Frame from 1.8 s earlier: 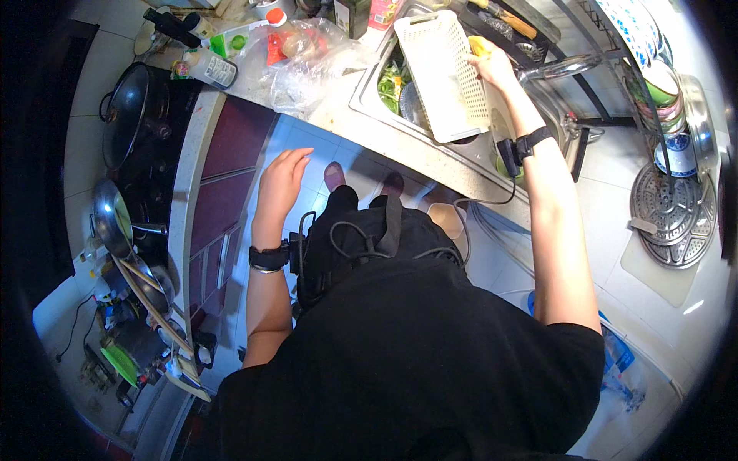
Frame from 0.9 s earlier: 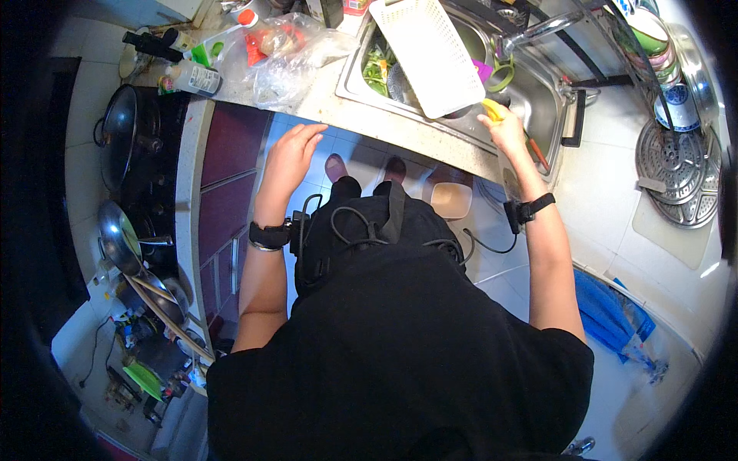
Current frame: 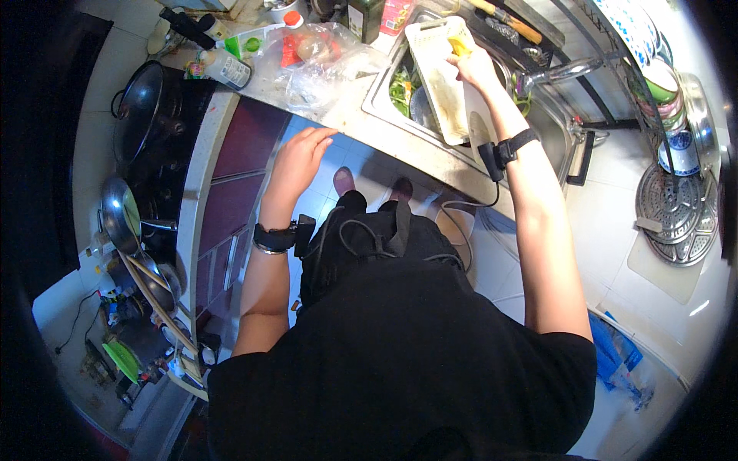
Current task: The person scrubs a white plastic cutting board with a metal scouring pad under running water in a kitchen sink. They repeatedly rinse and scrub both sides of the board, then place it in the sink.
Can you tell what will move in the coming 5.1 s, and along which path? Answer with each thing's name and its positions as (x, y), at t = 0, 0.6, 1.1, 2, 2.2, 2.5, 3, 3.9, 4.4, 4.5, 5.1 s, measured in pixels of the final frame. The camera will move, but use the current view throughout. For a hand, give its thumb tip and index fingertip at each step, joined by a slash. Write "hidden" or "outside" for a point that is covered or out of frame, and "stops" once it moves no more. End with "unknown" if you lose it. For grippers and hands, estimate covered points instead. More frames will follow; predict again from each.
white spray bottle with yellow nozzle: (473, 95) (508, 88) (521, 175) (475, 149) (461, 129) (431, 114) (313, 48) outside outside outside outside
left hand: (329, 142)/(333, 132) (310, 147)/(314, 138) (322, 130)/(326, 122) (387, 120)/(399, 87) (442, 107)/(449, 66) (434, 85)/(438, 58) outside outside outside outside outside
right hand: (446, 58)/(454, 57) (482, 50)/(498, 51) (502, 132)/(510, 119) (458, 112)/(460, 85) (442, 113)/(435, 80) (430, 110)/(424, 85) (311, 43)/(317, 23) (349, 43)/(352, 25) (394, 56)/(404, 44) (400, 58)/(411, 47) (397, 55)/(409, 49)

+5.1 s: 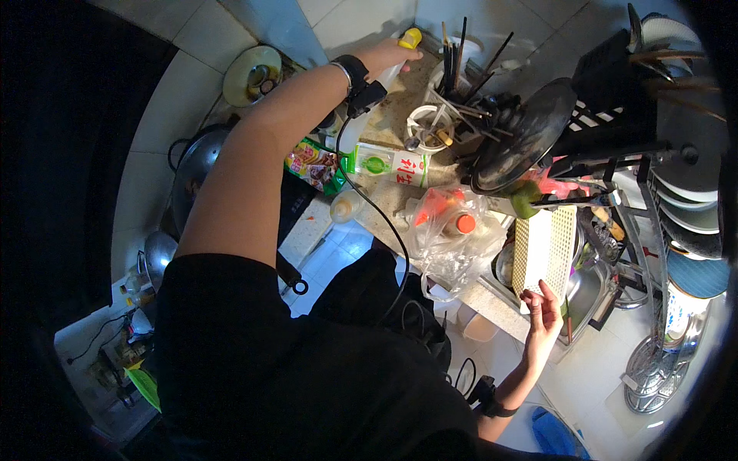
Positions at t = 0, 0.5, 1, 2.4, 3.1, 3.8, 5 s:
white spray bottle with yellow nozzle: (381, 85) (375, 86) (359, 98) (324, 128) (319, 132) (320, 135) (319, 129)
left hand: (422, 54)/(417, 54) (419, 55)/(415, 55) (400, 73)/(395, 76) (373, 96)/(370, 97) (371, 102)/(365, 101) (369, 111)/(361, 107) (383, 78)/(368, 82)
right hand: (536, 299)/(543, 282) (538, 300)/(543, 283) (541, 304)/(545, 287) (537, 313)/(542, 295) (534, 315)/(538, 296) (533, 318)/(538, 300) (532, 328)/(539, 311)

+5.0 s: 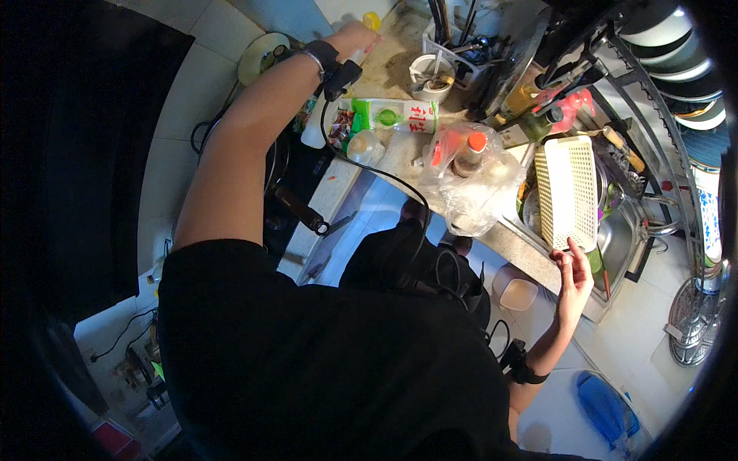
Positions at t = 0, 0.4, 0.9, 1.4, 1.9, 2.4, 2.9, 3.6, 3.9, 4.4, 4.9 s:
white spray bottle with yellow nozzle: (331, 92) (355, 64) (373, 48) (368, 50) (370, 54) (366, 55) (370, 42) (370, 16) (367, 13) (361, 17) (360, 38)
left hand: (382, 40)/(370, 45) (401, 5)/(385, 17) (415, 1)/(403, 7) outside/(397, 4) (412, 9)/(400, 12) (408, 8)/(391, 15) outside outside outside outside outside
right hand: (566, 256)/(570, 239) (568, 268)/(573, 251) (567, 273)/(573, 258) (566, 274)/(571, 259) (565, 281)/(572, 267) (566, 286)/(573, 272) (564, 282)/(569, 268) stops

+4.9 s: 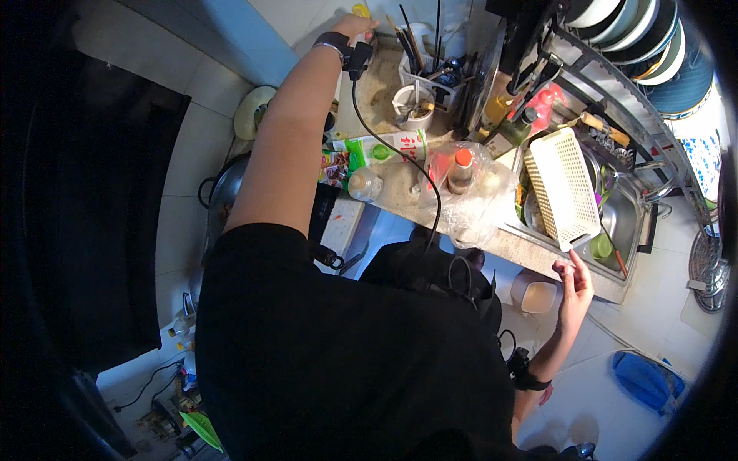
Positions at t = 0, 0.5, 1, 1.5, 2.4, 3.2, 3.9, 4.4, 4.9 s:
white spray bottle with yellow nozzle: (343, 81) (335, 89) (344, 110) (426, 266) (340, 389) (240, 326) (245, 279) stops
left hand: (377, 22)/(364, 33) (364, 24)/(356, 27) outside (418, 190)/(402, 168) (329, 373)/(326, 365) (213, 301)/(222, 300) (218, 262)/(220, 265) (221, 304)/(207, 309) (490, 246)/(490, 230)
right hand: (569, 267)/(572, 251) (572, 269)/(574, 252) (581, 267)/(580, 250) (562, 252)/(555, 238) (477, 266)/(468, 253) (514, 280)/(511, 265) (516, 298)/(514, 286) (536, 294)/(536, 281) (572, 275)/(575, 261)

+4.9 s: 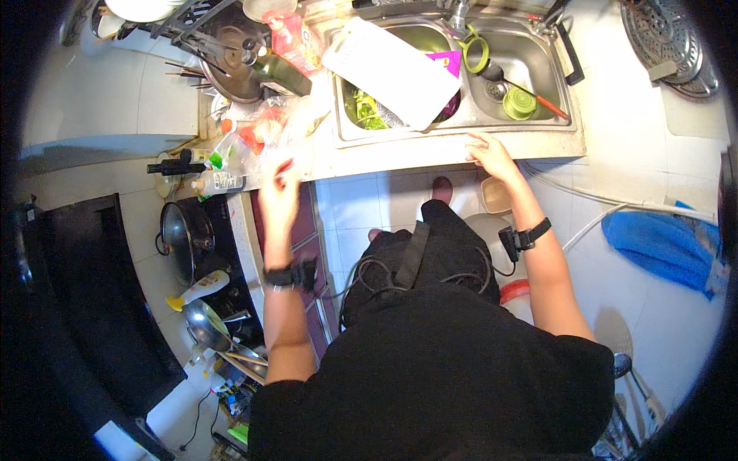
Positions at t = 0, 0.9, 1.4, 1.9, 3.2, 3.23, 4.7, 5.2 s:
white perforated plastic basket: (391, 73) (397, 71) (407, 76) (415, 77) (393, 77) (393, 77) (412, 91) (401, 92)
steel wool scouring pad: hidden hidden hidden hidden hidden hidden outside (392, 93)
left hand: (294, 173)/(289, 159) (379, 90)/(387, 99) (384, 96)/(389, 102) (391, 96)/(396, 103) (376, 98)/(386, 102) (376, 98)/(387, 101) outside (386, 88)/(377, 91)
right hand: (466, 149)/(466, 133) (450, 92)/(458, 94) (504, 66)/(495, 80) (511, 69)/(500, 84) (503, 95)/(496, 96) (502, 94)/(494, 95) (453, 99)/(458, 88) (450, 102)/(460, 87)

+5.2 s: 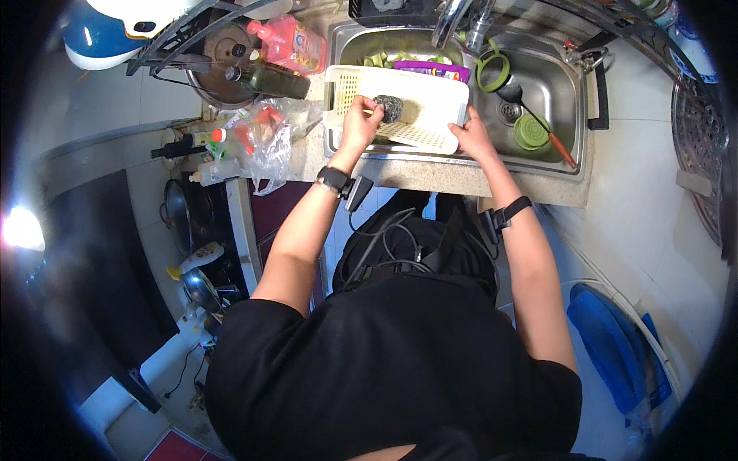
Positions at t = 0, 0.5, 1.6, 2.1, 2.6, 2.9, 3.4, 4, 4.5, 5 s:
steel wool scouring pad: (387, 108) (384, 91) (430, 105) (375, 88) (376, 86) (432, 101) (419, 117) (423, 117) (423, 118) (400, 109)
left hand: (382, 103)/(372, 105) (390, 102)/(372, 89) (437, 118)/(430, 106) (392, 110)/(386, 93) (398, 109)/(389, 94) (433, 117)/(430, 107) (425, 133)/(425, 131) (425, 127)/(423, 121) (422, 128)/(419, 128) (403, 121)/(405, 120)

